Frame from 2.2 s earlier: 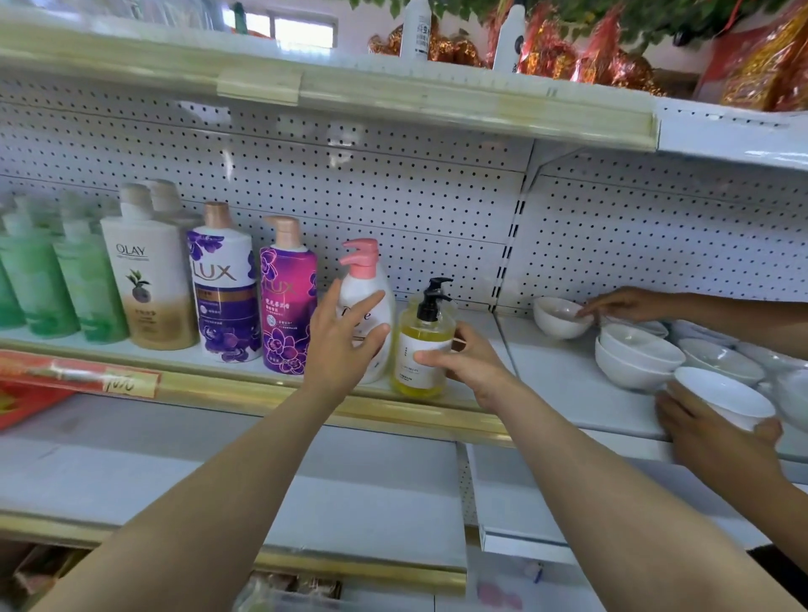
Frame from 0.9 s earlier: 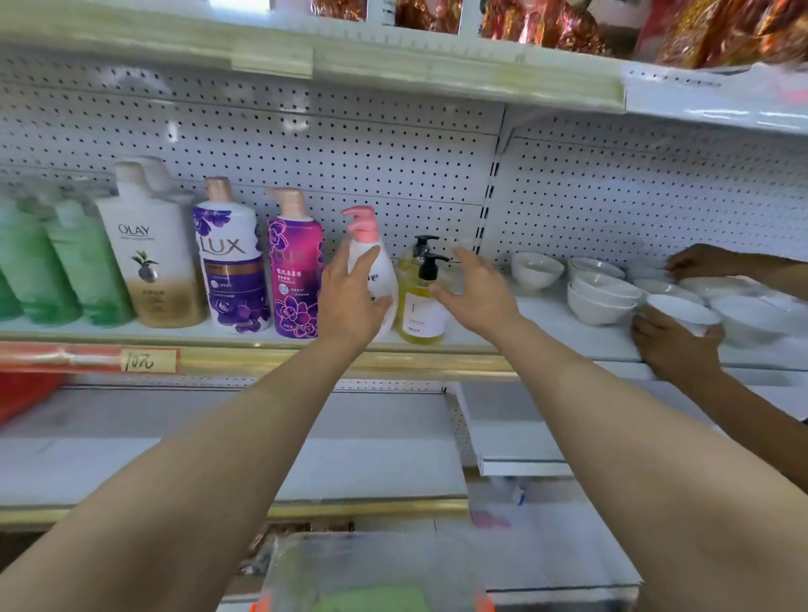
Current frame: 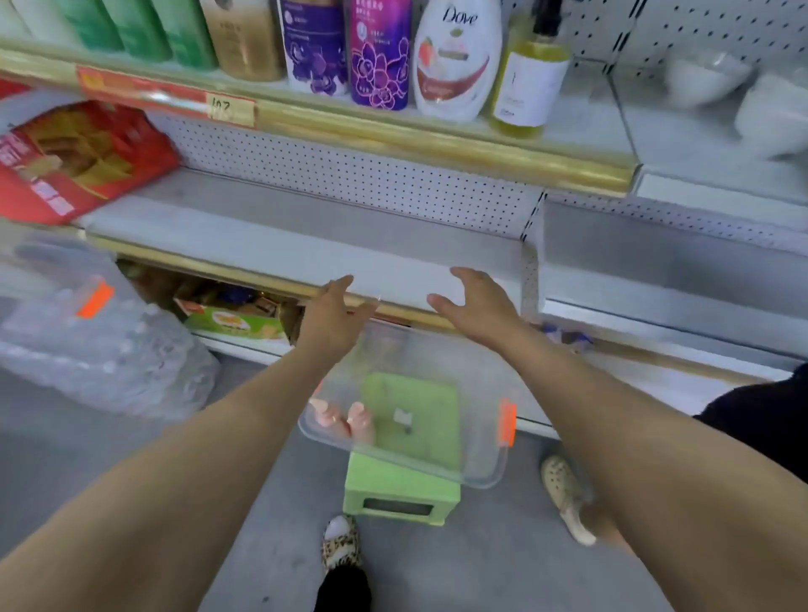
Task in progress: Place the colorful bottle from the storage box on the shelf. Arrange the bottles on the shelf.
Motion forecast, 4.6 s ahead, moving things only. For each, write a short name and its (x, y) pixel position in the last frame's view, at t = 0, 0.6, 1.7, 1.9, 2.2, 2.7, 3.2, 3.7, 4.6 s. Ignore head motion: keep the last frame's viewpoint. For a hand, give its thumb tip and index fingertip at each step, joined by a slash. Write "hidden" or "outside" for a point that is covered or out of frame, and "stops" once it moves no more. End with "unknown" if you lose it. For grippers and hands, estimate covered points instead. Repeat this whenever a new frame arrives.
pale pink pump bottle: (361, 425) (351, 404) (356, 415) (357, 421) (382, 403) (414, 399) (457, 310) (609, 92) (656, 42)
pale pink pump bottle: (330, 419) (324, 405) (333, 409) (332, 409) (332, 409) (353, 396) (396, 314) (491, 143) outside
left hand: (371, 304)/(349, 284) (337, 412)/(330, 392) (337, 411)/(335, 398) (338, 410)/(336, 397) (343, 407)/(339, 398) (362, 395)/(359, 384) (408, 290)/(401, 290) (501, 96)/(487, 108) outside
right hand: (430, 296)/(452, 270) (352, 424)/(348, 404) (355, 434)/(361, 407) (352, 449)/(352, 415) (373, 409)/(393, 395) (420, 386)/(434, 385) (472, 294)/(481, 291) (653, 23)/(616, 48) outside

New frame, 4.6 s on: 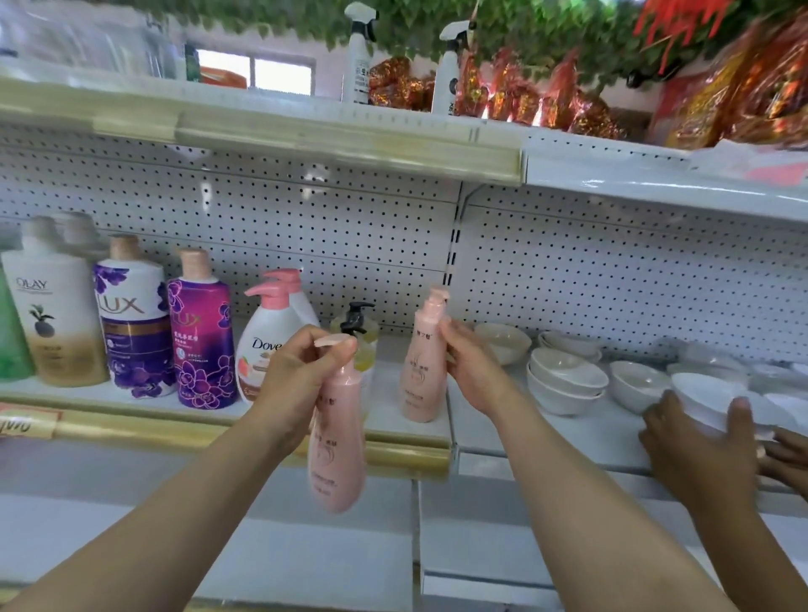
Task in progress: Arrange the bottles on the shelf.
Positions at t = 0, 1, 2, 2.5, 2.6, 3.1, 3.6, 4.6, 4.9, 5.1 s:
yellow bottle with black pump: (361, 357) (361, 357) (361, 357) (356, 379) (354, 380) (356, 376) (355, 372) (326, 378) stops
pale pink pump bottle: (424, 361) (404, 350) (398, 327) stops
pale pink pump bottle: (337, 432) (328, 418) (411, 351) (398, 365) (397, 365) (399, 367) (402, 366) (392, 368) stops
left hand: (352, 342)/(345, 348) (353, 327)/(345, 334) (380, 340)/(372, 318) (369, 387)/(365, 353) (367, 388)/(365, 352) (371, 387)/(365, 353) (372, 391)/(366, 356) outside outside outside
right hand: (436, 324)/(425, 321) (400, 335)/(412, 312) (398, 365)/(426, 327) (390, 378)/(410, 337) (390, 377)/(408, 336) (394, 380)/(413, 344) (401, 387)/(417, 356) outside outside outside

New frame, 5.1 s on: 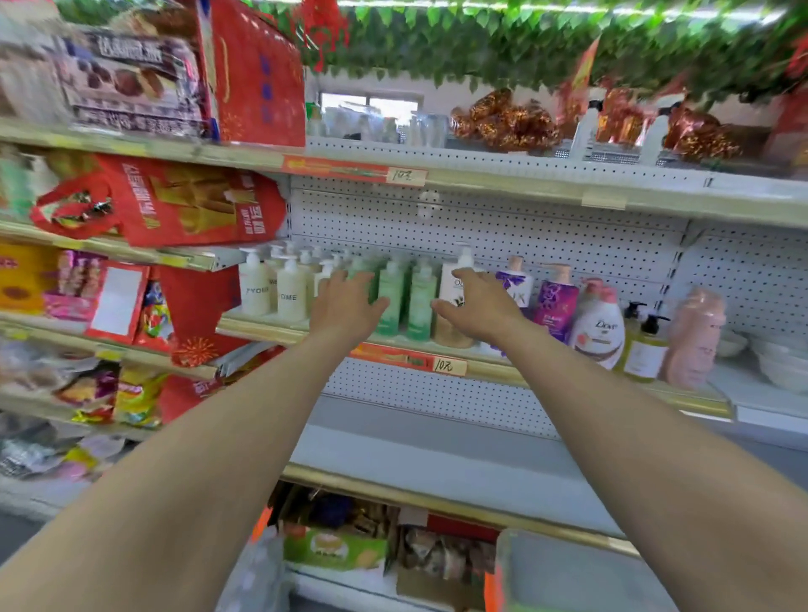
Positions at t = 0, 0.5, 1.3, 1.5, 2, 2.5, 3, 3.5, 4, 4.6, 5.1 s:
cream ZYOME pump bottle: (293, 290) (293, 290) (293, 290) (293, 290) (287, 293) (285, 292) (285, 292) (282, 290) stops
left hand: (386, 295)/(367, 271) (305, 266)/(295, 245) (261, 265)/(260, 239) (259, 271)/(268, 243) (257, 284)/(272, 257) (259, 285)/(272, 260) (264, 284)/(273, 244) (259, 286)/(274, 250) (260, 284)/(274, 247) (292, 287)/(306, 255) (294, 285)/(304, 255)
right hand: (434, 300)/(455, 271) (339, 263)/(362, 241) (286, 261)/(308, 242) (273, 269)/(295, 248) (276, 279)/(293, 254) (276, 279)/(290, 253) (277, 279)/(292, 253) (276, 278)/(289, 253) (272, 276)/(287, 244) (320, 292)/(320, 258) (316, 288)/(312, 261)

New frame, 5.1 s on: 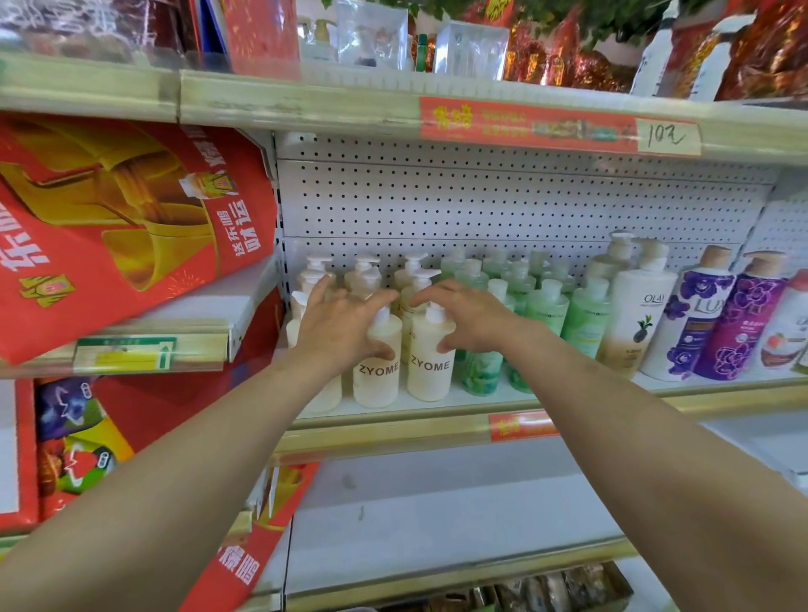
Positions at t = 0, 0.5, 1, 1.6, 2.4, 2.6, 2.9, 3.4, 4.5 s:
green bottle: (484, 360) (484, 360) (484, 360) (484, 346) (487, 348) (484, 349) (483, 349) (484, 347) (476, 330)
green bottle: (540, 326) (540, 326) (540, 326) (540, 326) (548, 343) stops
green bottle: (585, 323) (585, 323) (585, 323) (585, 323) (585, 323) (585, 323) (585, 323) (585, 323) (598, 340)
left hand: (402, 350)/(397, 289) (400, 350)/(397, 283) (426, 327)/(411, 244) (456, 348)/(454, 289) (519, 333)/(509, 265) (514, 331)/(505, 272) (512, 331)/(503, 271) (514, 329)/(504, 273) (563, 330)/(557, 268)
right hand: (440, 346)/(412, 298) (431, 350)/(417, 290) (431, 320)/(426, 258) (492, 329)/(479, 287) (544, 325)/(533, 275) (544, 326)/(531, 276) (544, 326)/(532, 286) (541, 326)/(532, 288) (590, 328)/(573, 291)

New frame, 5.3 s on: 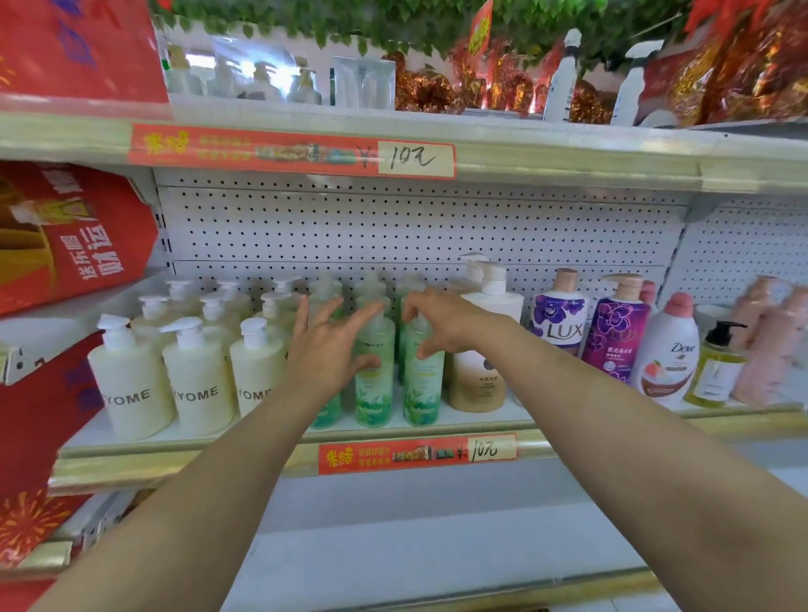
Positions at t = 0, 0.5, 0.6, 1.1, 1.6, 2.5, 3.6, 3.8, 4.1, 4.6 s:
green bottle: (423, 370) (425, 368) (425, 368) (432, 370) (432, 371) (429, 370) (419, 350) stops
white and gold Olay bottle: (481, 353) (481, 353) (481, 353) (499, 345) (498, 346) (496, 352) (505, 356) stops
white and purple Lux bottle: (557, 323) (557, 323) (557, 323) (557, 323) (557, 323) (557, 323) (557, 323) (557, 323) (564, 347) (566, 348)
left hand: (386, 357)/(380, 293) (397, 357)/(382, 285) (415, 345)/(402, 275) (456, 344)/(443, 292) (451, 344)/(441, 295) (453, 346)/(440, 298) (515, 343)/(517, 282) (523, 344)/(520, 285) (515, 347)/(507, 293) (509, 343)/(502, 294)
right hand: (418, 355)/(407, 317) (422, 324)/(429, 271) (449, 290)/(473, 242) (467, 308)/(484, 251) (464, 302)/(486, 276) (473, 312)/(478, 285) (553, 285)/(585, 243) (563, 309)/(591, 257) (550, 317)/(562, 260) (550, 314)/(560, 271)

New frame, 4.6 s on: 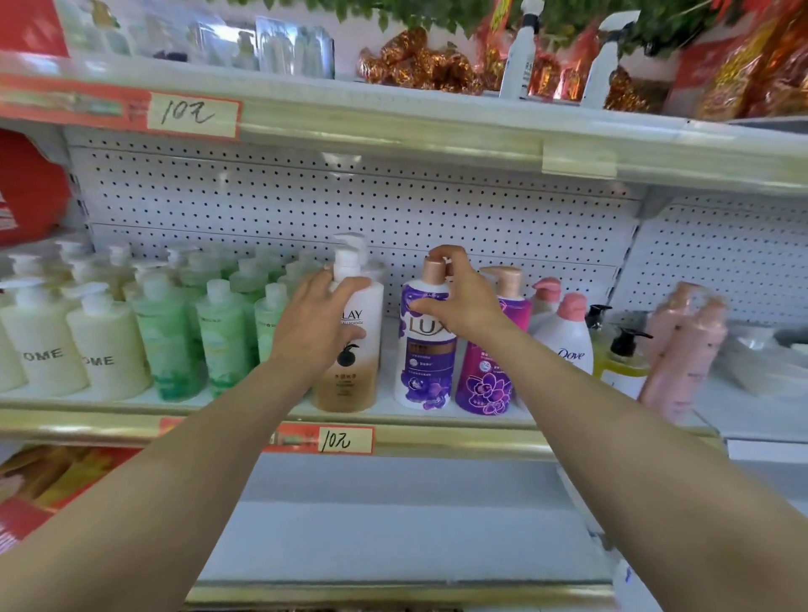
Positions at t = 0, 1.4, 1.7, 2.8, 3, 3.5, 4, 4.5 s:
white and purple Lux bottle: (427, 342) (422, 345) (426, 346) (432, 347) (432, 347) (433, 346) (434, 346) (444, 362)
magenta Lux pump bottle: (490, 366) (490, 366) (490, 366) (485, 354) (486, 355) (489, 352) (492, 352) (498, 352)
left hand: (362, 331)/(360, 278) (359, 332)/(359, 280) (360, 331)/(362, 279) (452, 323)/(449, 281) (452, 321)/(450, 281) (459, 320)/(451, 284) (457, 318)/(453, 283) (485, 318)/(468, 256)
right hand: (411, 304)/(432, 259) (420, 315)/(426, 263) (418, 310)/(425, 256) (484, 320)/(482, 274) (487, 320)/(482, 273) (485, 318)/(481, 269) (486, 317)/(481, 270) (524, 279)/(536, 224)

